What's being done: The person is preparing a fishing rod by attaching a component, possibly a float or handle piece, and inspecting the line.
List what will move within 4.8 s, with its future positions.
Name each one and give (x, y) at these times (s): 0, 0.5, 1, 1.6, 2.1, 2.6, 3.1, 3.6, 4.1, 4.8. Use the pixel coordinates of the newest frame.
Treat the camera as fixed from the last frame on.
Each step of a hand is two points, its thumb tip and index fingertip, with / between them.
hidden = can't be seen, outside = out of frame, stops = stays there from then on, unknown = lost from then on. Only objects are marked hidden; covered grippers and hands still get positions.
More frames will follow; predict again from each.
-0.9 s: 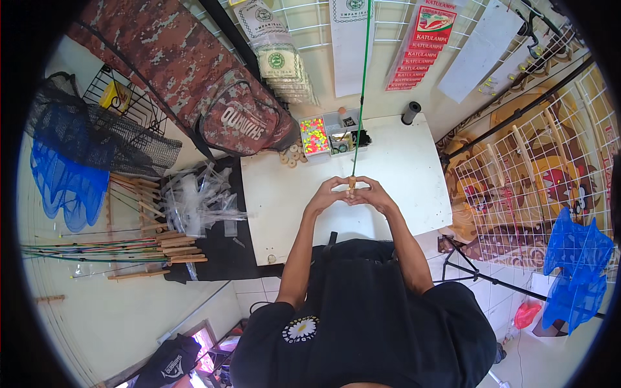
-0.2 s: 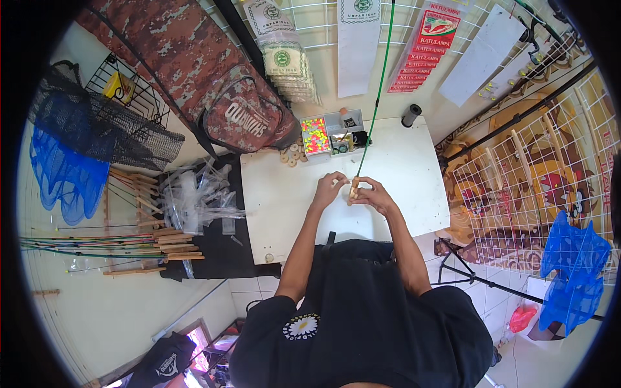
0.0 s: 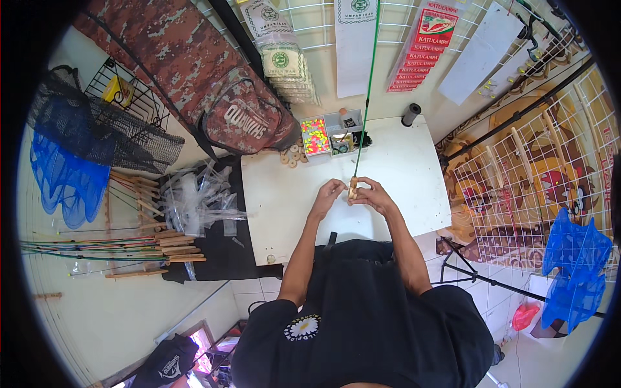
thin green fishing rod with wooden handle: (368, 102) (368, 100) (372, 102) (377, 103) (366, 107) (372, 96) (414, 112) (458, 169) (488, 204) (500, 206)
left hand: (343, 185)/(345, 187) (348, 196)/(345, 192) (352, 205)/(348, 195) (345, 218)/(347, 203) (363, 169)/(356, 148) (369, 171)/(373, 162) (393, 201)/(396, 191) (485, 175)/(478, 135) (538, 174)/(534, 149) (483, 226)/(482, 217)
right hand: (356, 190)/(351, 181) (354, 189)/(353, 181) (353, 190)/(353, 181) (355, 190)/(354, 182) (353, 192)/(351, 184) (370, 195)/(366, 182) (410, 165)/(403, 155) (444, 218)/(436, 211) (442, 238)/(437, 232) (505, 219)/(506, 206)

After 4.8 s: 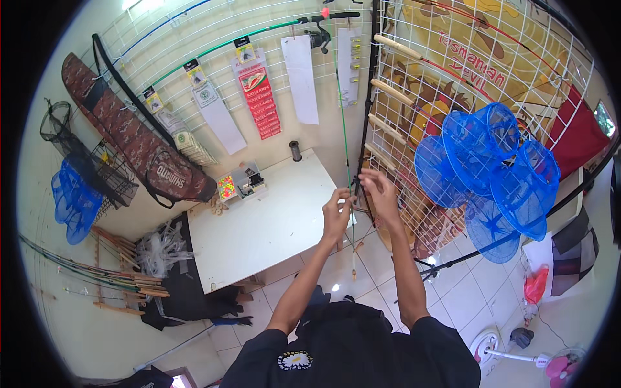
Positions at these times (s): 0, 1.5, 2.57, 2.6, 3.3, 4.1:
thin green fishing rod with wooden handle: (348, 173) (391, 189) (393, 193) (392, 192) (381, 205) hidden
left hand: (352, 199)/(349, 192) (402, 176)/(405, 171) (411, 171)/(419, 161) (409, 171)/(417, 161) (372, 211)/(375, 199) (278, 222)/(278, 220)
right hand: (366, 181)/(363, 171) (394, 196)/(394, 192) (402, 197)/(408, 189) (400, 195)/(407, 188) (384, 228)/(393, 220) (304, 221)/(303, 216)

